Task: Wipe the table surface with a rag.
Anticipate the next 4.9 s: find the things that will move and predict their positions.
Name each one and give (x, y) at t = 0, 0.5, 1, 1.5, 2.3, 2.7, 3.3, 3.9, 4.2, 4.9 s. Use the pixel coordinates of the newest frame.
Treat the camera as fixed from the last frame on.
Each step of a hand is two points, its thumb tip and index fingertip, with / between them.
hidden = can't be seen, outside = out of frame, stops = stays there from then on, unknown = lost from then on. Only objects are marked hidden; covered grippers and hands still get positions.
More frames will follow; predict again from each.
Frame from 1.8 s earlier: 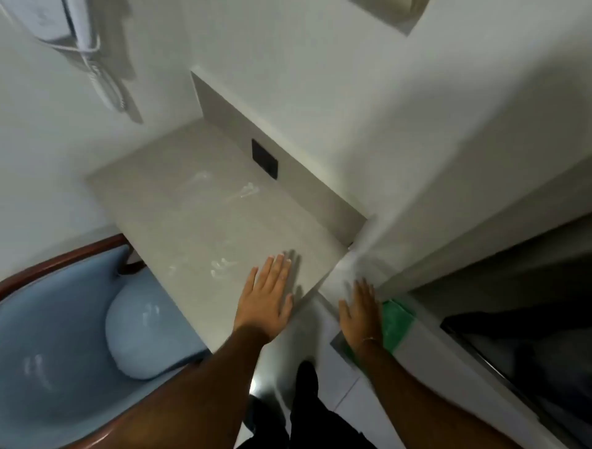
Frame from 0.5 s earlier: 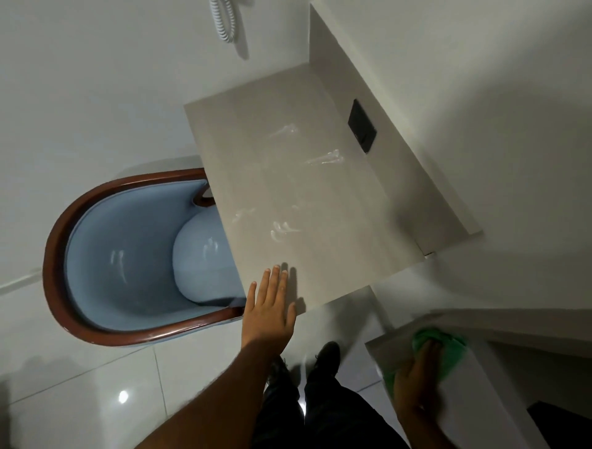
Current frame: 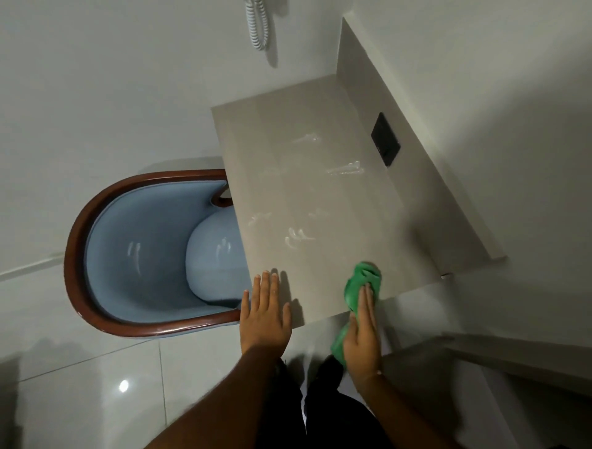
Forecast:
green rag: (359, 298) (276, 275) (338, 199) (291, 224) (316, 161) (281, 204) (271, 194) (248, 132) (323, 116) (228, 126)
left hand: (285, 303)/(270, 274) (267, 303)/(256, 279) (266, 264)/(250, 244) (261, 261)/(249, 242) (262, 261)/(249, 241) (265, 263)/(250, 245) (253, 199)/(240, 182) (251, 186)/(241, 169) stops
right hand: (351, 321)/(364, 292) (272, 289)/(266, 267) (335, 204)/(344, 189) (289, 242)/(289, 221) (313, 167)/(322, 151) (277, 221)/(283, 201) (268, 211)/(269, 192) (247, 144)/(245, 129) (321, 124)/(330, 113) (225, 148)/(223, 128)

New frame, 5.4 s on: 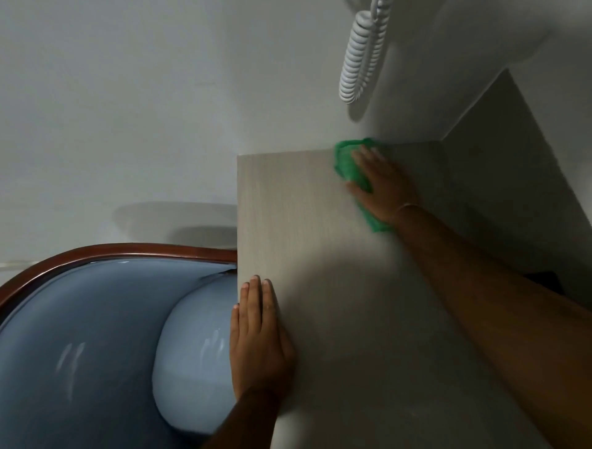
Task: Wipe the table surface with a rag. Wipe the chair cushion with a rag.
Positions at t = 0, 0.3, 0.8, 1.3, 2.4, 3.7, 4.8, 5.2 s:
green rag: (361, 178) (423, 176) (291, 245) (464, 331) outside (478, 418) outside (46, 366)
left hand: (275, 323)/(263, 283) (274, 321)/(262, 282) (276, 323)/(261, 284) (282, 327)/(265, 284) outside/(282, 416) outside/(288, 413) outside outside
right hand: (349, 183)/(358, 156) (405, 181)/(430, 159) (287, 259)/(289, 224) (450, 331)/(481, 311) outside (453, 422)/(481, 395) outside/(35, 439) (19, 374)/(66, 346)

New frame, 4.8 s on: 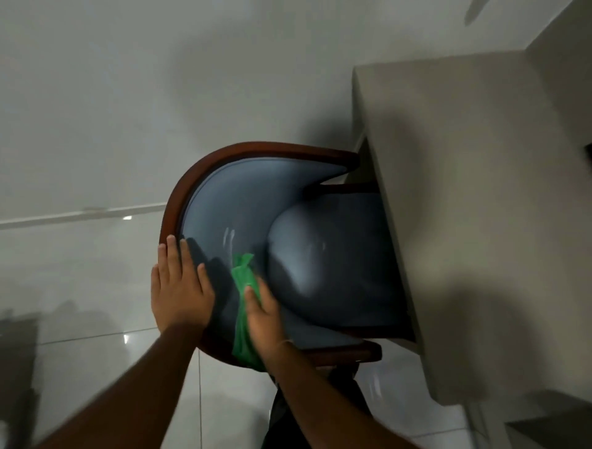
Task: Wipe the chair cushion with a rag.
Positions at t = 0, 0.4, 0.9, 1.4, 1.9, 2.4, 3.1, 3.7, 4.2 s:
green rag: (246, 305) (219, 241) (235, 279) (255, 307) (232, 285) (283, 320) (282, 274) (340, 231) (297, 233)
left hand: (201, 265)/(179, 241) (192, 263)/(171, 239) (192, 267)/(170, 242) (190, 267)/(170, 240) (190, 268)/(171, 240) (189, 268)/(172, 239) (281, 296)/(264, 274) (277, 301)/(266, 292) (278, 305)/(265, 295)
right hand: (247, 289)/(249, 272) (206, 242)/(227, 230) (222, 269)/(243, 258) (248, 285)/(255, 289) (209, 286)/(235, 264) (272, 310)/(276, 302) (277, 291)/(276, 269) (329, 242)/(339, 225) (293, 244)/(295, 225)

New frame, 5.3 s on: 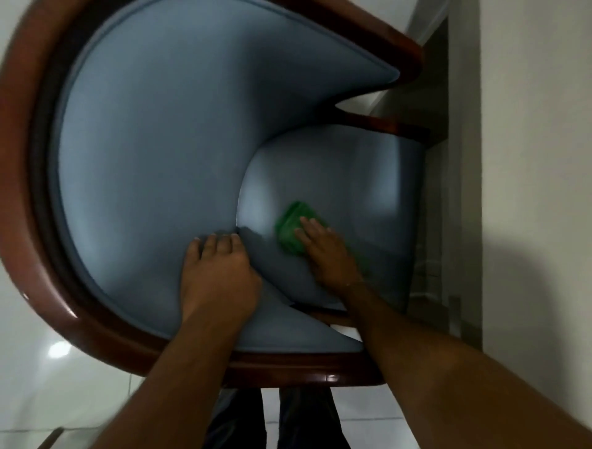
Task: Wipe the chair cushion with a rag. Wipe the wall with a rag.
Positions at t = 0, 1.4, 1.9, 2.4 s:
green rag: (305, 233) hidden hidden outside

